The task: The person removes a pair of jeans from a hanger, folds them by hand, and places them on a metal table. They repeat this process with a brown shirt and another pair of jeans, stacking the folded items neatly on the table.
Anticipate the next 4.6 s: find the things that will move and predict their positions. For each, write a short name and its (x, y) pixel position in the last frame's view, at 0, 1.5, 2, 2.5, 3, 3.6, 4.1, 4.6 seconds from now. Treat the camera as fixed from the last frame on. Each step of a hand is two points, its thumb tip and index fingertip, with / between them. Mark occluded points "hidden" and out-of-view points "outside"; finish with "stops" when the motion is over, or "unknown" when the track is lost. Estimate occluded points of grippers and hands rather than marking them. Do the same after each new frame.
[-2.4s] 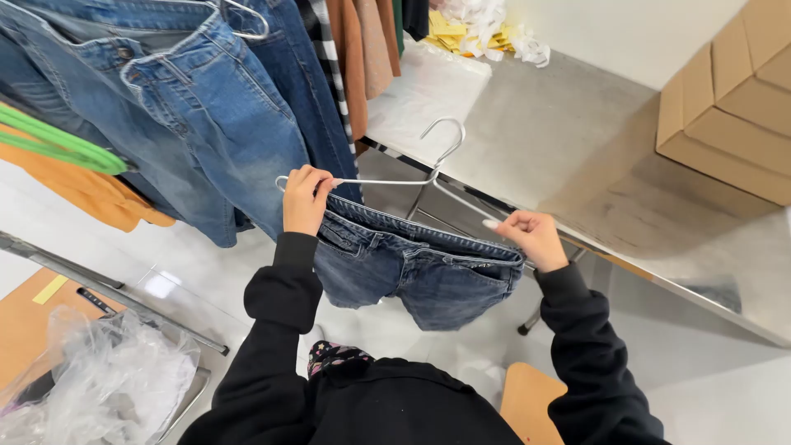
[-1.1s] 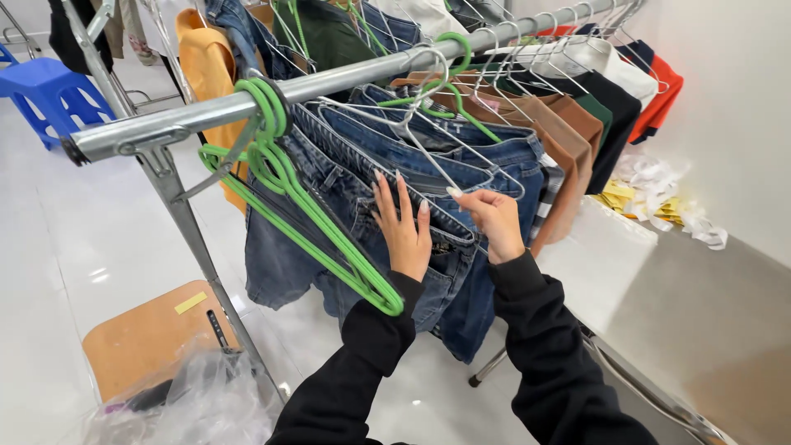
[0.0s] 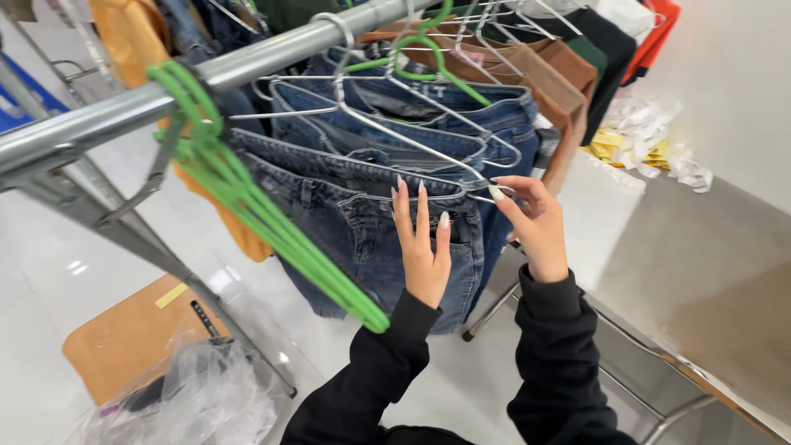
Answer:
faded blue jeans: (365, 235) (598, 297) hidden hidden hidden hidden hidden hidden
left hand: (443, 218)/(421, 186) (708, 229)/(708, 232) (690, 216)/(689, 217) (683, 229)/(675, 222) (660, 254)/(658, 238) (660, 259)/(648, 245) stops
right hand: (491, 194)/(498, 180) outside outside (778, 300)/(781, 304) (712, 296)/(724, 289) (701, 295)/(715, 288) stops

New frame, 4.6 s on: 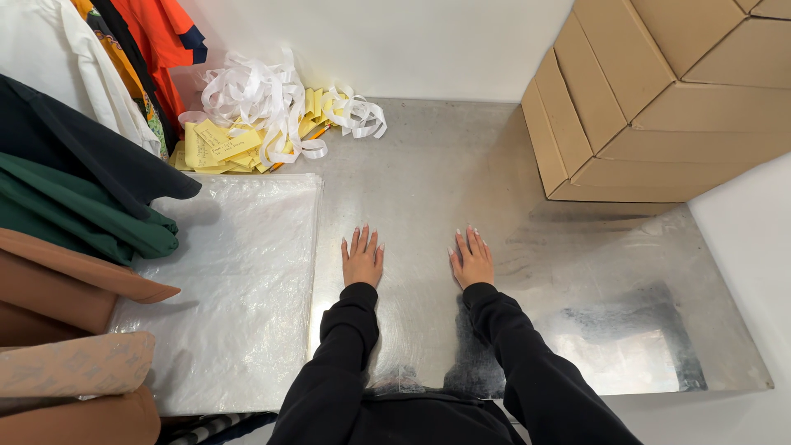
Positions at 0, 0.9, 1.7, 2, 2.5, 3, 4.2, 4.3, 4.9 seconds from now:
left hand: (383, 246)/(376, 231) (383, 250)/(377, 233) (381, 248)/(376, 232) (383, 249)/(377, 233) (391, 247)/(384, 232) (395, 243)/(388, 228) (381, 253)/(378, 237) (377, 262)/(375, 245) (380, 308)/(369, 287)
right hand: (449, 250)/(456, 231) (451, 253)/(458, 234) (450, 252)/(457, 233) (489, 234)/(509, 219) (548, 172)/(592, 170) (557, 184)/(587, 174) (445, 250)/(446, 231) (444, 254)/(444, 234) (442, 293)/(444, 270)

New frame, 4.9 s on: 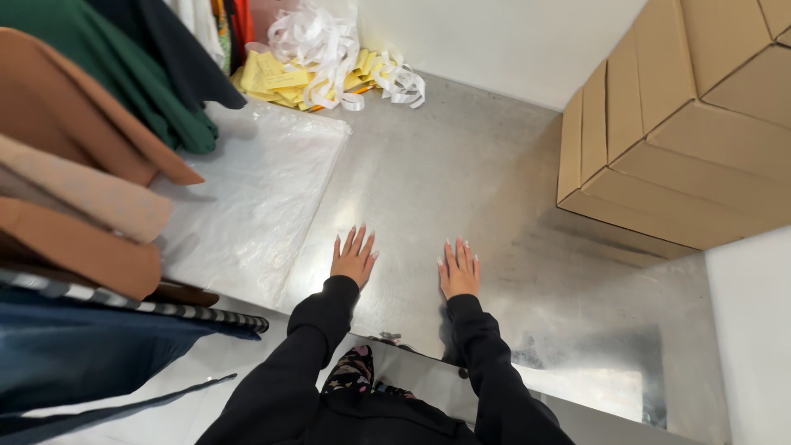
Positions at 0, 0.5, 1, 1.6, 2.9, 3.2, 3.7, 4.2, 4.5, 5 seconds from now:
faded blue jeans: (117, 410) (117, 410) (117, 410) (117, 410) outside outside outside outside (55, 443) (216, 408)
left hand: (379, 254)/(375, 235) (359, 278)/(358, 257) (229, 299)/(230, 298) outside outside outside outside outside outside outside
right hand: (439, 261)/(446, 242) (423, 274)/(428, 259) (408, 279)/(414, 273) (148, 424)/(154, 400) outside outside outside outside outside (142, 438)/(131, 440)

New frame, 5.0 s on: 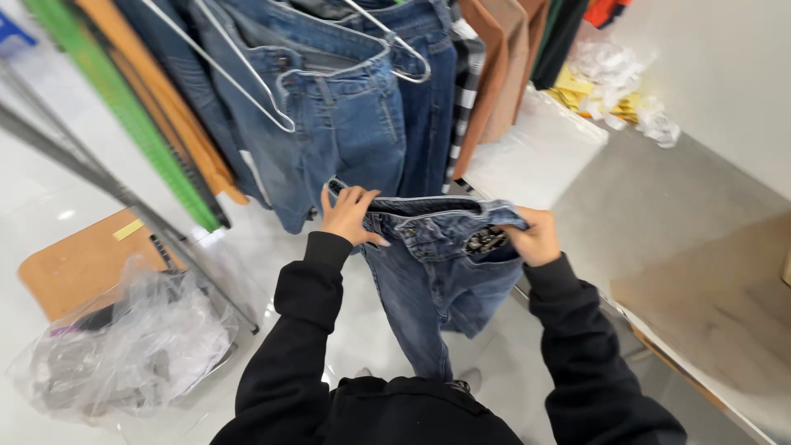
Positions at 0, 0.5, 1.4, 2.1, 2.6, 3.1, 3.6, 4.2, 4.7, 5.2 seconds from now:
faded blue jeans: (433, 266) (525, 283) (536, 299) (588, 353) (558, 371) (602, 376) (589, 405) (584, 418) (595, 370) (608, 296)
left hand: (385, 243)/(378, 194) (498, 269)/(485, 268) (573, 285)/(557, 294) (615, 329)/(581, 319) (594, 338)/(565, 315) (579, 395)/(541, 313) (627, 373)/(605, 337) (648, 435)/(594, 399) (645, 365)/(596, 335) (697, 231)/(633, 236)
right hand: (492, 221)/(493, 216) (585, 285)/(585, 287) (537, 342)/(563, 316) (704, 341)/(684, 336) (678, 406)/(744, 391) (760, 397)/(730, 413) (766, 419)/(725, 396) (687, 433)/(678, 426) (668, 431)/(706, 382) (686, 293)/(710, 298)

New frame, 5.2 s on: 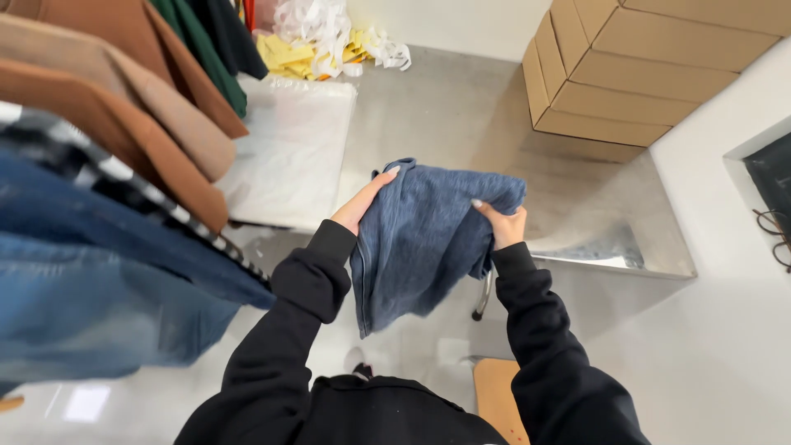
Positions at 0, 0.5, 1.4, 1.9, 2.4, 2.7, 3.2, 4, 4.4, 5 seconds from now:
faded blue jeans: (426, 235) (437, 171) (468, 49) (422, 121) (445, 82) (444, 68) (429, 56) (423, 50) stops
left hand: (413, 168)/(397, 184) (422, 161)/(388, 130) (440, 72)/(420, 35) (406, 99)/(380, 119) (424, 86)/(403, 108) (425, 67)/(404, 85) (404, 54)/(385, 69) (381, 61)/(382, 66) (287, 123)/(293, 125) (189, 166)/(182, 152)
right hand: (467, 199)/(485, 190) (509, 139)/(494, 144) (521, 39)/(522, 39) (449, 117)/(457, 139) (445, 110)/(451, 85) (445, 112)/(449, 76) (432, 96)/(434, 63) (501, 46)/(494, 46) (396, 96)/(390, 98) (183, 139)/(172, 129)

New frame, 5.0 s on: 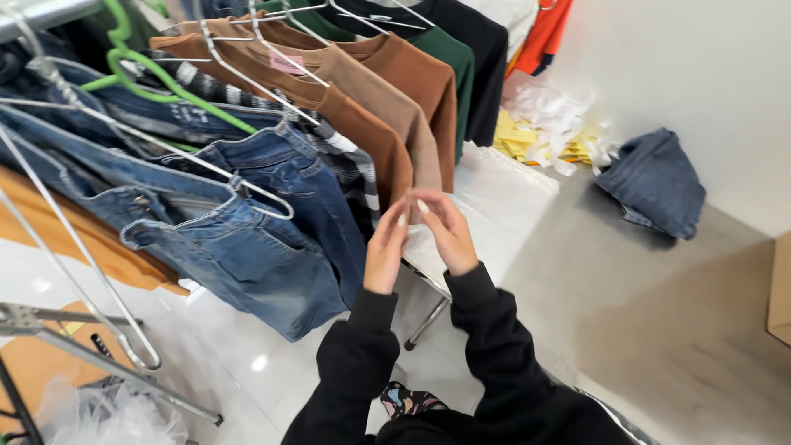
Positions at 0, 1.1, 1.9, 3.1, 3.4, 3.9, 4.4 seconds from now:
brown T-shirt: (365, 142) (399, 253) (516, 373) (600, 404) (594, 398) (620, 408) (616, 435)
left hand: (405, 219)/(403, 201) (404, 192)/(389, 207) (511, 350)/(490, 298) (521, 318)/(519, 298) (519, 280)/(519, 272) (543, 282)/(529, 281) (679, 390)/(658, 394)
right hand: (420, 203)/(415, 188) (430, 247)/(431, 243) (545, 312)/(537, 307) outside (761, 444)/(745, 438) outside/(763, 438) (660, 403)/(647, 384)

